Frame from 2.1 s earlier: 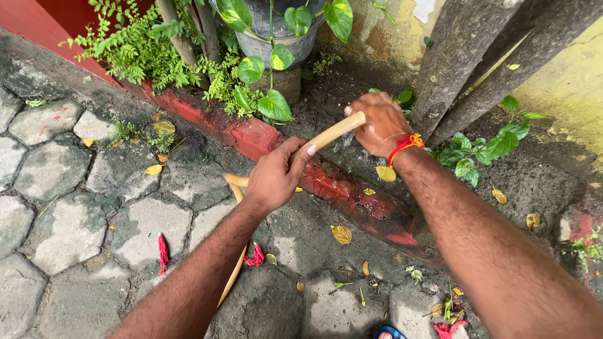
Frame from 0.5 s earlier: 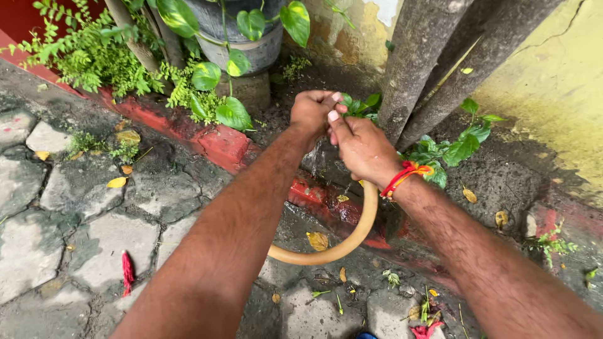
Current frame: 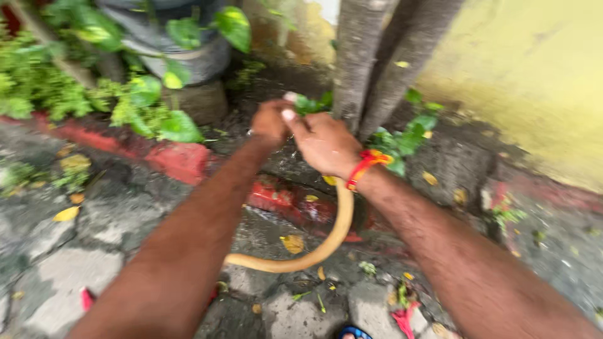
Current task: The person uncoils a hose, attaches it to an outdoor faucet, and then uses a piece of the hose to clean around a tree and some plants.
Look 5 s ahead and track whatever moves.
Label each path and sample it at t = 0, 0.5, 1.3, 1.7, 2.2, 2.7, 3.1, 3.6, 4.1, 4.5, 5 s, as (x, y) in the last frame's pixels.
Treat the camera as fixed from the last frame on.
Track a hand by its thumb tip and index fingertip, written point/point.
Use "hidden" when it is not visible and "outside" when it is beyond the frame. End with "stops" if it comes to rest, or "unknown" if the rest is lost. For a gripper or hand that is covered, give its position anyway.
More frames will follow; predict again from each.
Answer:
tan rubber hose: (328, 247) (327, 253) (326, 249) (332, 249) (326, 237) (289, 140) (254, 158) (264, 183) (253, 181) stops
left hand: (294, 106)/(294, 115) (304, 111)/(282, 116) (286, 136)/(283, 128) (294, 139)/(296, 122) (294, 99)/(297, 102) (288, 146)/(298, 157) (250, 168)/(253, 160) (260, 189)/(258, 188) (250, 189)/(249, 188) stops
right hand: (287, 114)/(302, 143) (286, 114)/(303, 146) (285, 110)/(297, 142) (285, 117)/(304, 148) (317, 99)/(313, 123) (302, 87)/(296, 100) (296, 148)/(296, 162) (323, 202)/(319, 194) (314, 205)/(313, 198) (315, 205)/(313, 203) (314, 204)/(311, 197)

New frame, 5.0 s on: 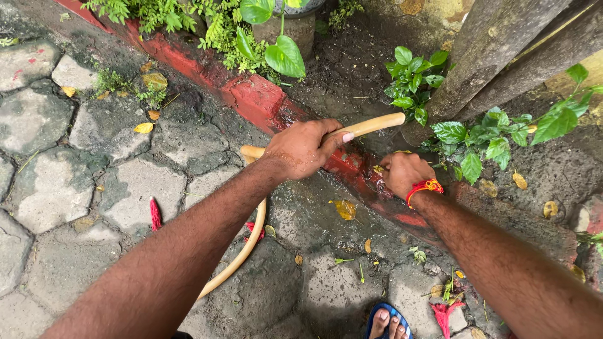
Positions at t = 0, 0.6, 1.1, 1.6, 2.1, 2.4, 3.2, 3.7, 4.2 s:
tan rubber hose: (351, 131) (343, 131) (345, 129) (347, 125) (346, 128) (346, 124) (349, 128) (275, 149) (281, 129)
broad bright yellow leaf: (403, 153) (403, 153) (403, 153) (400, 165) (412, 159) (402, 155) (309, 199) stops
small yellow leaf: (378, 169) (375, 171) (352, 198) stops
left hand: (350, 138)/(341, 137) (342, 138)/(334, 136) (345, 137)/(336, 134) (348, 132)/(338, 133) (345, 134)/(337, 134) (345, 132)/(334, 134) (349, 133)/(340, 133) (362, 128)/(351, 122) (360, 122)/(350, 120)
right hand: (386, 174)/(383, 167) (380, 175)/(382, 172) (363, 198)/(367, 194) (401, 174)/(401, 164) (404, 181)/(404, 166) (397, 167)/(397, 158) (374, 193)/(373, 188) (445, 169)/(437, 168) (470, 169)/(465, 166)

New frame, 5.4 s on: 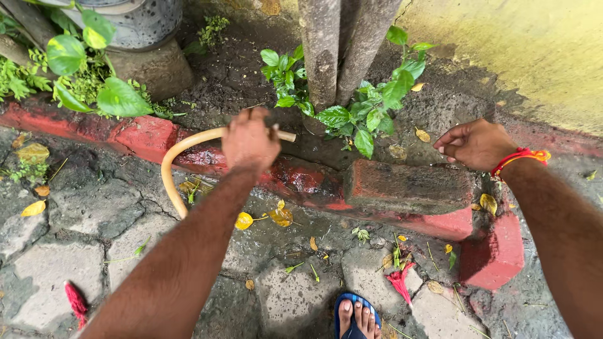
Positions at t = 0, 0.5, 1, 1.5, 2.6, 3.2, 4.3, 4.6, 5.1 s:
left hand: (276, 131)/(266, 117) (405, 155)/(405, 138) (426, 124)/(410, 108) (409, 131)/(407, 125) (414, 129)/(399, 123) (407, 116)/(391, 121) stops
right hand: (446, 150)/(441, 149) (457, 153)/(451, 147) (432, 127)/(432, 123) (448, 135)/(444, 132) (424, 139)/(423, 134) (405, 155)/(401, 141) (402, 158)/(405, 150) (401, 156)/(404, 147) (400, 153)/(405, 148)

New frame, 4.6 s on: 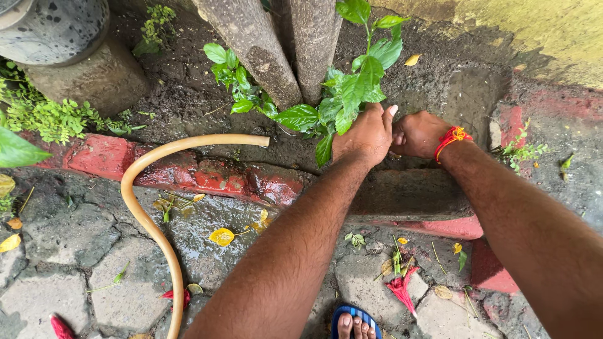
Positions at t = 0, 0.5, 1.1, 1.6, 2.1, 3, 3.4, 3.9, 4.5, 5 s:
yellow-brown oval leaf: hidden hidden hidden hidden hidden (437, 135) (450, 144) outside hidden hidden
left hand: (395, 109)/(376, 117) (397, 109)/(376, 114) (398, 108)/(377, 116) (400, 108)/(382, 120) (401, 108)/(381, 117) (409, 119)/(392, 117) (435, 141)/(428, 123) outside (551, 249)/(554, 239) (503, 182)/(507, 168)
right hand: (395, 149)/(399, 138) (394, 146)/(400, 138) (397, 141)/(400, 134) (395, 146)/(401, 139) (402, 141)/(404, 131) (435, 124)/(438, 120) (459, 134)/(461, 126) outside (575, 238)/(570, 222) (505, 205)/(498, 188)

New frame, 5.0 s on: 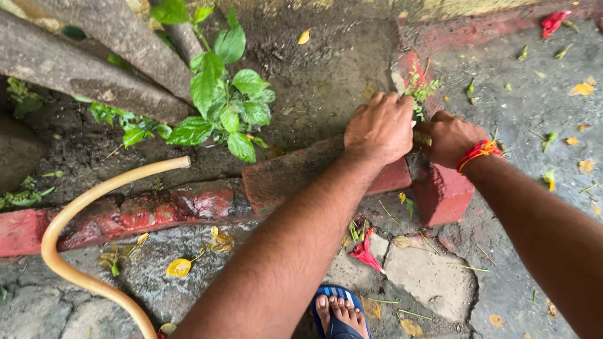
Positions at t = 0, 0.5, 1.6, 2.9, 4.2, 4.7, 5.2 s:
left hand: (402, 127)/(402, 113) (398, 129)/(400, 114) (402, 125)/(400, 111) (410, 123)/(402, 112) (411, 122)/(403, 112) (414, 123)/(406, 111) (362, 89)/(362, 82)
right hand: (421, 145)/(412, 131) (424, 144)/(416, 141) (423, 144)/(417, 137) (430, 141)/(420, 140) (425, 146)/(422, 142) (522, 136)/(522, 121) (407, 72)/(400, 66)

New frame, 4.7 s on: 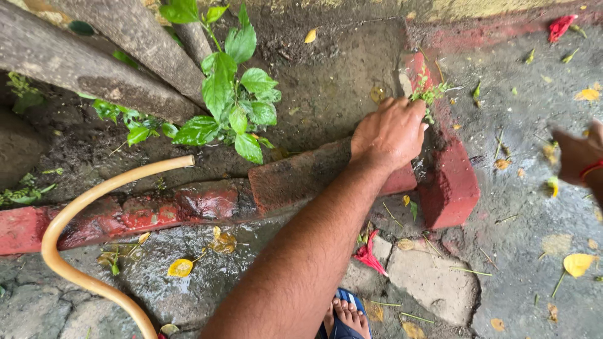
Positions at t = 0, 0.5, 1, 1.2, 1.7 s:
left hand: (422, 128)/(414, 116) (370, 92)/(370, 84) (331, 106)/(315, 96) stops
right hand: (527, 142)/(527, 127) (414, 75)/(408, 69) (377, 103)/(378, 92) (376, 103)/(379, 91) (379, 99)/(381, 95)

